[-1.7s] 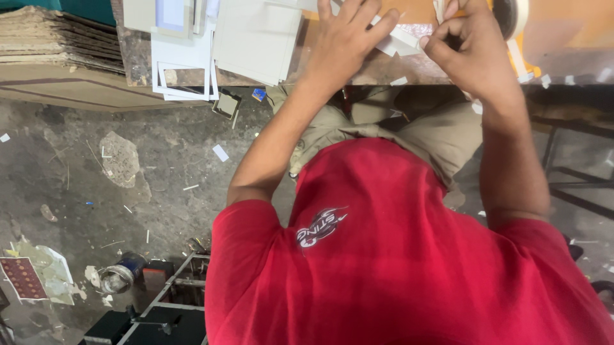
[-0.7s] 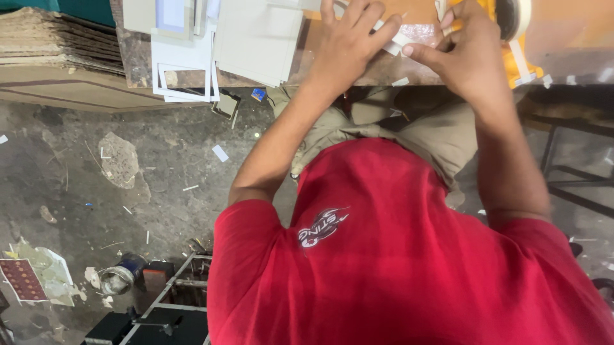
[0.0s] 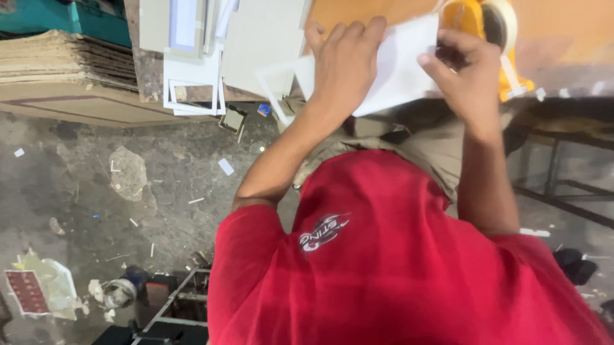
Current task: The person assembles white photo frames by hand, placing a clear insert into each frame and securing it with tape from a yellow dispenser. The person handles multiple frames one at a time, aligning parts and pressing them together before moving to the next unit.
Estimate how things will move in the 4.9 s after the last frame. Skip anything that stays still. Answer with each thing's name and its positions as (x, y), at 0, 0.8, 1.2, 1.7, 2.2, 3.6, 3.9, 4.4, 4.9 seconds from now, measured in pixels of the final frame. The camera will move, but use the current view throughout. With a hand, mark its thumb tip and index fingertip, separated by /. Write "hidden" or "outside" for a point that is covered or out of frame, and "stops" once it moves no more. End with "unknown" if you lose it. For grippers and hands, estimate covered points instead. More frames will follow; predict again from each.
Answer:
white cardboard frame with window flap: (379, 69) (365, 91) (364, 101) (368, 101) (373, 99) (377, 102) (375, 102) (374, 112) (386, 105)
small piece of white tape: hidden hidden hidden hidden hidden (497, 54) (489, 61) (476, 86) (436, 99)
left hand: (370, 41)/(378, 26) (377, 36)/(385, 24) (383, 37)/(387, 32) (385, 38)/(391, 33) (381, 40)/(388, 38) (382, 42)/(391, 38) (382, 43)/(389, 39) (391, 61)/(404, 53) (399, 87)/(401, 84)
right hand: (430, 52)/(433, 43) (401, 48)/(402, 37) (399, 49)/(398, 43) (396, 45)/(399, 37) (512, 74)/(520, 64) (512, 69)/(512, 67) (494, 63)/(513, 62) (479, 93)/(505, 84) (444, 96)/(464, 81)

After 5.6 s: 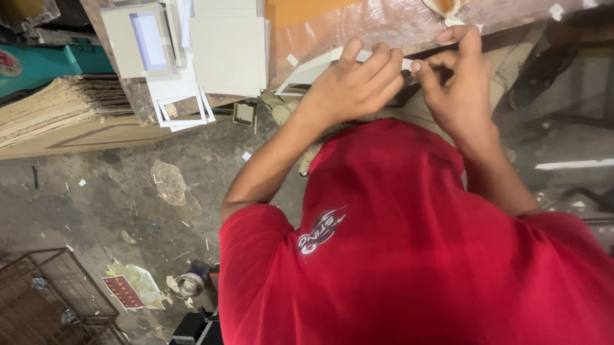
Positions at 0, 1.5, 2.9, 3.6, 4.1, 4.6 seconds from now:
white cardboard frame with window flap: (321, 69) (325, 78) (355, 54) (354, 56) stops
left hand: (383, 77)/(383, 70) (384, 87)/(382, 85) outside outside outside outside
right hand: (418, 62)/(446, 42) (420, 70)/(448, 49) (356, 0)/outside (353, 3)/outside stops

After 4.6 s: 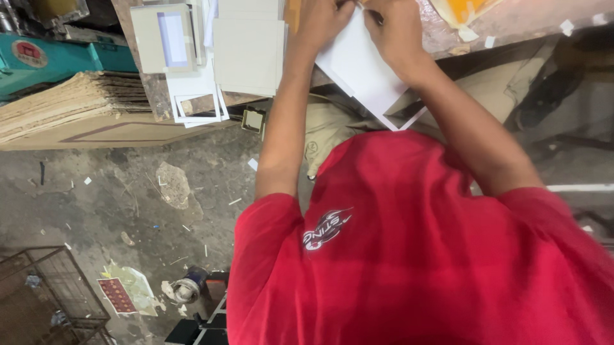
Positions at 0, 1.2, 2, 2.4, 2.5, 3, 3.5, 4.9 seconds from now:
white cardboard frame with window flap: (365, 69) (378, 70) (374, 71) (360, 37) (375, 47) (374, 86) (378, 67) (385, 94)
small piece of white tape: hidden hidden (479, 24) (500, 17) (450, 13) (411, 52) (397, 61) (392, 66)
left hand: (351, 3)/outside (346, 8)/(354, 3) (359, 30)/(367, 20) (314, 29)/(316, 10) (327, 40)/(330, 26) (334, 49)/(332, 23) (362, 77)/(363, 62) (370, 81)/(367, 77)
right hand: (369, 17)/(364, 5) (509, 5)/(523, 7) (429, 73)/(482, 34) (433, 71)/(502, 25) (404, 75)/(457, 21) (405, 99)/(415, 58) (417, 58)/(413, 62) (387, 63)/(402, 67)

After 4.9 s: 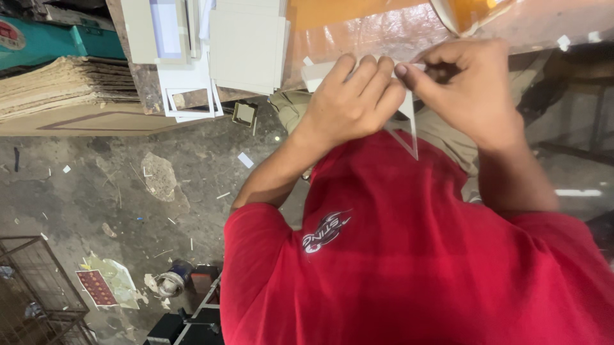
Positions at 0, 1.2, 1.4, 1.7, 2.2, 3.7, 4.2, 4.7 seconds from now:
white cardboard frame with window flap: (401, 96) (396, 45) (383, 54) (376, 58) (371, 72) (371, 74) (372, 89) (379, 92)
left hand: (387, 82)/(385, 77) (365, 19)/(361, 9) (362, 21)/(362, 8) (360, 23)/(365, 9) (360, 35)/(366, 28) (359, 40)/(364, 24) (372, 51)/(369, 31) (382, 61)/(382, 41)
right hand: (404, 64)/(418, 68) (407, 44)/(410, 32) (403, 46)/(407, 32) (398, 50)/(405, 22) (396, 59)/(402, 33) (525, 30)/(536, 21) (444, 76)/(457, 28) (435, 80)/(435, 45)

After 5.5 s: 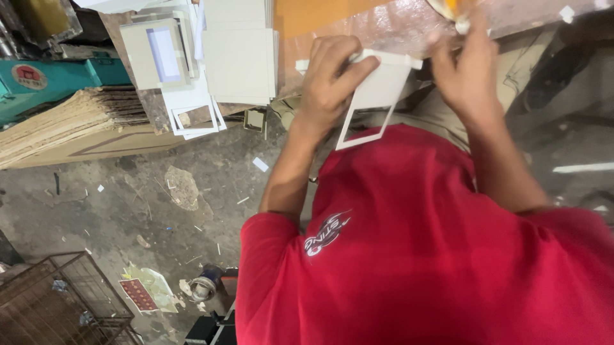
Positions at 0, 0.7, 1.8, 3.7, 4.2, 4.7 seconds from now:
white cardboard frame with window flap: (376, 94) (376, 60) (389, 67) (383, 36) (386, 32) (385, 40)
left hand: (372, 76)/(369, 56) (341, 59)/(341, 52) (376, 29)/(385, 13) (347, 32)/(341, 12) (348, 31)/(344, 17) (352, 36)/(346, 17)
right hand: (435, 41)/(446, 21) (403, 36)/(405, 24) (397, 35)/(400, 36) outside outside outside

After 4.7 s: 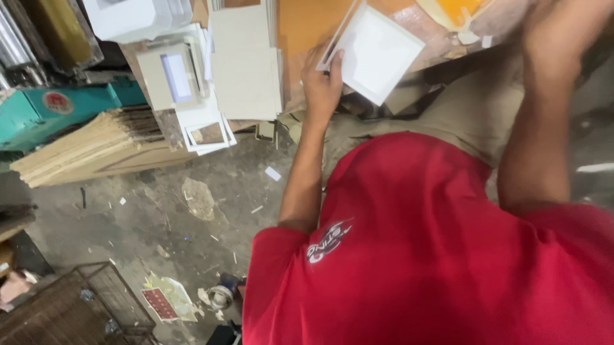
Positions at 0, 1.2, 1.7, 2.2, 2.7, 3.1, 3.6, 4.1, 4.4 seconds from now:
white cardboard frame with window flap: (376, 53) (374, 34) (373, 33) (374, 34) (373, 34) (374, 33) (376, 33) (381, 33) (381, 36)
small piece of white tape: hidden (403, 66) (397, 64) (395, 63) (391, 63) (387, 58) (393, 65) (392, 65) (397, 73)
left hand: (343, 50)/(336, 33) (386, 74)/(385, 61) (386, 74)/(385, 62) (386, 74)/(385, 62) (384, 75)/(384, 63) (379, 73)/(383, 58) (380, 76)/(384, 52) (377, 77)/outside (378, 85)/(361, 11)
right hand: outside (401, 66)/(410, 57) (400, 61)/(423, 48) (398, 60)/(419, 51) (395, 60)/(417, 52) (392, 54)/(417, 54) (396, 60)/(418, 53) (395, 64)/(410, 58) (397, 70)/(400, 73)

